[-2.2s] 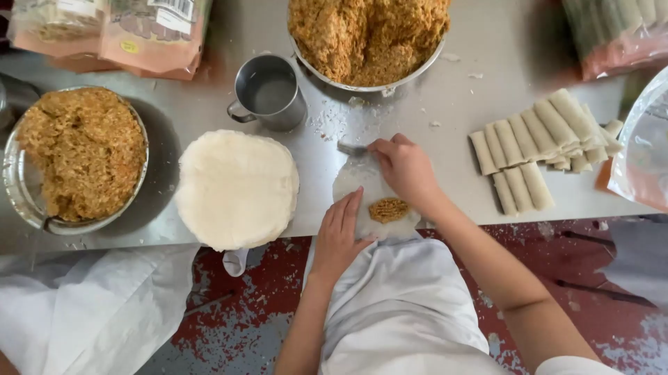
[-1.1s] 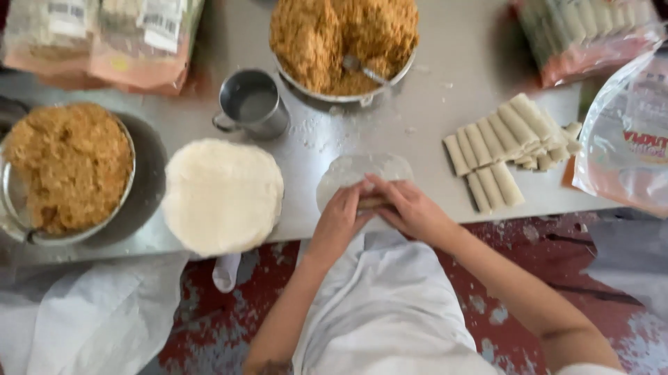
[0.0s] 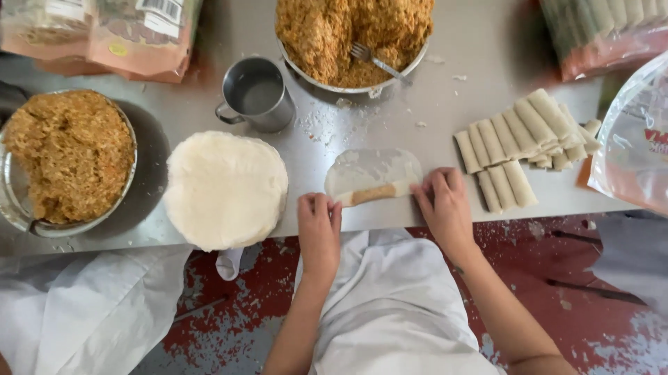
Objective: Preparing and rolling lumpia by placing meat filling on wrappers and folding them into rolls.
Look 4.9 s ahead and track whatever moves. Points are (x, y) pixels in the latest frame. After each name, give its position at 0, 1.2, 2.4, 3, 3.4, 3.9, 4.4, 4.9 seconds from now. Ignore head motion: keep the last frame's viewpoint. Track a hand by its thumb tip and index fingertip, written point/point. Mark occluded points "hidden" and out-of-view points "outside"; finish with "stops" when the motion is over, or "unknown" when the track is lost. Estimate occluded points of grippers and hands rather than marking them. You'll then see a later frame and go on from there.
lumpia wrapper / roll: (374, 191) (372, 175) (368, 151) (365, 143) (367, 147) (377, 181) (373, 173) (407, 221)
left hand: (340, 205)/(330, 211) (362, 181)/(362, 172) (360, 155)/(366, 148) (362, 148)/(356, 134) (361, 153)/(359, 143) (366, 186)/(368, 178) (362, 180)/(364, 166) (393, 222)/(393, 209)
right hand: (411, 189)/(430, 193) (382, 173)/(383, 167) (377, 151)/(372, 144) (369, 149)/(366, 135) (372, 154)/(369, 141) (386, 185)/(372, 169) (374, 185)/(371, 150) (413, 226)/(406, 193)

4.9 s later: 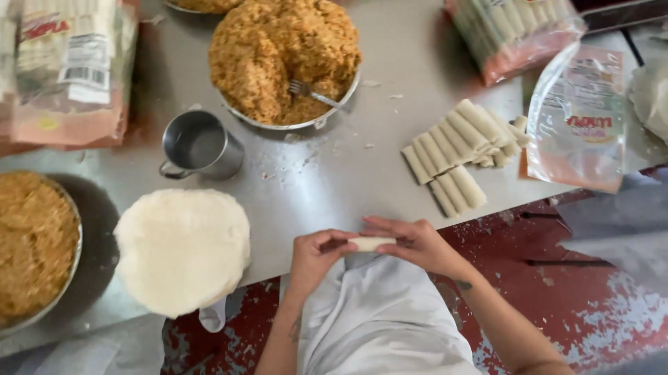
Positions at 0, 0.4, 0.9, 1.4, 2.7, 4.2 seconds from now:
lumpia wrapper / roll: (372, 244) (430, 197) stops
lumpia wrapper / roll: hidden hidden (185, 244) (312, 221) (338, 236) (278, 346)
pale round lumpia wrapper: hidden hidden hidden (310, 217) (335, 230) (169, 254)
left hand: (358, 247)/(356, 235) (340, 251)/(327, 221) (222, 262)/(217, 259) (347, 233)/(323, 221) (289, 229)/(292, 233) (254, 333)/(258, 331)
right hand: (378, 248)/(365, 217) (431, 204)/(456, 189) (398, 222)/(396, 211) (327, 260)/(348, 200) (373, 199)/(382, 220) (257, 343)/(250, 334)

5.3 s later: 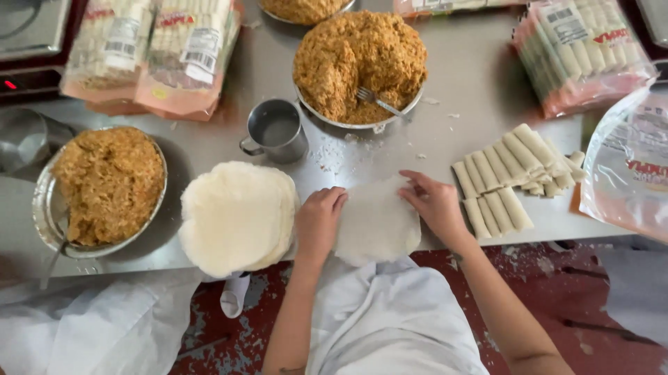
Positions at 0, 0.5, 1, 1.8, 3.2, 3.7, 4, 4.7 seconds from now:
metal fork: (383, 104) (383, 104) (383, 104) (383, 104) (377, 102) (384, 123) (401, 236) (398, 235)
portion of meat filling: hidden hidden hidden hidden hidden (362, 118) (382, 234) (383, 237)
left hand: (347, 198)/(346, 195) (394, 265)/(400, 221) (400, 264)/(382, 224) (387, 249)/(344, 210) (417, 262)/(393, 200) (411, 258)/(390, 206) (350, 248)/(356, 217) (377, 251)/(361, 216)
right hand: (401, 194)/(402, 175) (334, 163)/(324, 146) (303, 145)/(301, 128) (383, 211)/(371, 197) (386, 108)/(384, 111) (391, 133)/(387, 131) (416, 249)/(407, 245) (408, 236)/(406, 235)

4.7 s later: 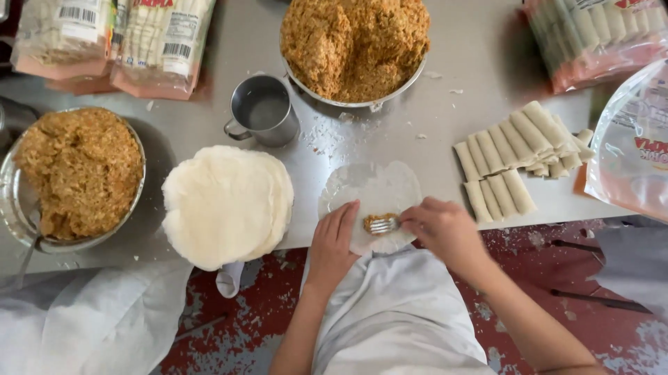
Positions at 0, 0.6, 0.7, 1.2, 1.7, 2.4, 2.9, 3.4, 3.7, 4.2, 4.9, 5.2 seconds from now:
metal fork: (397, 223) (403, 70) (396, 73) (396, 217) (393, 223) (394, 219) (381, 71) stops
portion of meat filling: (380, 224) (381, 225) (381, 225) (376, 227) (376, 226) (378, 228) (377, 221) (376, 214) (373, 208) (374, 209) hidden hidden
left hand: (374, 238)/(357, 202) (366, 235)/(358, 203) (365, 235)/(357, 204) (370, 234)/(354, 201) (368, 235)/(354, 201) (375, 236)/(352, 200) (374, 201)/(370, 185) (359, 224)/(360, 210) (349, 205)/(354, 200) (341, 224)/(330, 226) (374, 218)/(367, 197) (369, 212)/(369, 200)
right hand: (406, 222)/(404, 221) (412, 69)/(413, 71) (401, 75)/(405, 73) (400, 216)/(400, 217) (400, 224)/(399, 222) (401, 218)/(401, 216) (388, 169)/(371, 145) (402, 212)/(392, 206) (399, 194)/(400, 193) (404, 203)/(425, 205) (377, 215)/(374, 204) (384, 205)/(380, 196)

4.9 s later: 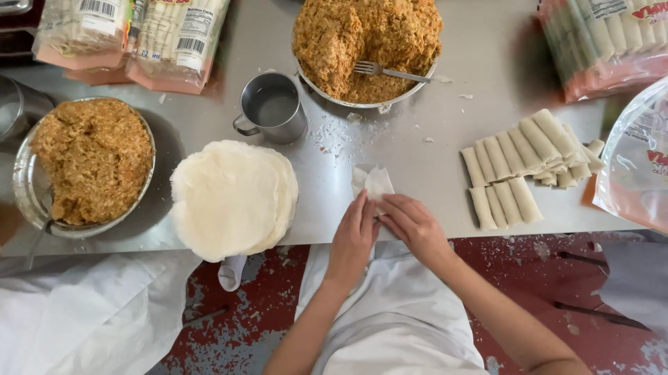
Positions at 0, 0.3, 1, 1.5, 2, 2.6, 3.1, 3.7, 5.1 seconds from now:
lumpia wrapper / roll: (375, 200) (378, 200) (376, 182) (369, 169) (386, 213) (443, 225) (490, 201) stops
thin round lumpia wrapper: hidden hidden hidden hidden hidden hidden (233, 199) (356, 201) (267, 241)
pale round lumpia wrapper: (228, 200) (228, 200) (228, 200) (228, 200) (228, 200) (228, 200) (227, 201) (359, 199) (424, 207)
left hand: (377, 220)/(372, 198) (373, 213)/(374, 202) (365, 183)/(368, 172) (368, 174)/(366, 165) (378, 222)/(376, 208) (388, 229)/(389, 221) (274, 213)/(262, 202) (388, 230)/(372, 223) (223, 238)/(228, 244)
right hand: (381, 217)/(379, 206) (389, 207)/(385, 198) (379, 174)/(372, 165) (374, 171)/(373, 163) (386, 221)/(380, 198) (445, 237)/(460, 206) (486, 214)/(503, 199) (385, 228)/(394, 197) (465, 184)/(469, 212)

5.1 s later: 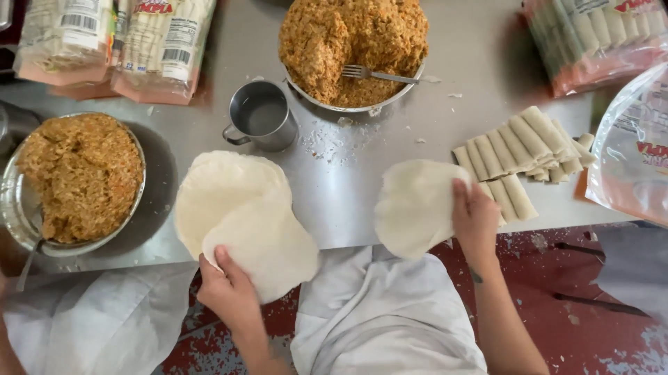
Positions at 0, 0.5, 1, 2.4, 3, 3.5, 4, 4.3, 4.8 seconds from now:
metal fork: (381, 76) (381, 76) (381, 76) (381, 76) (381, 76) (381, 76) (377, 70) (377, 72) (320, 74)
thin round lumpia wrapper: (263, 250) (229, 333) (381, 230) (369, 208) (371, 206) (374, 205) (368, 202) stops
pale round lumpia wrapper: (420, 206) (225, 205) (236, 211) stops
left hand: (217, 251)/(224, 255) (203, 324)/(209, 316) (349, 224)/(343, 227) (386, 241)/(346, 195) (383, 239)/(341, 193) (393, 206)/(361, 167) (393, 245)/(393, 197) (396, 244)/(394, 199) (403, 248)/(396, 200)
right hand: (459, 182)/(464, 209) (284, 211)/(277, 179) (408, 208)/(408, 200) (361, 199)/(348, 175) (369, 204)/(348, 180) (393, 180)/(384, 147) (386, 77)/(392, 73) (400, 76)/(394, 78) (331, 81)/(327, 82)

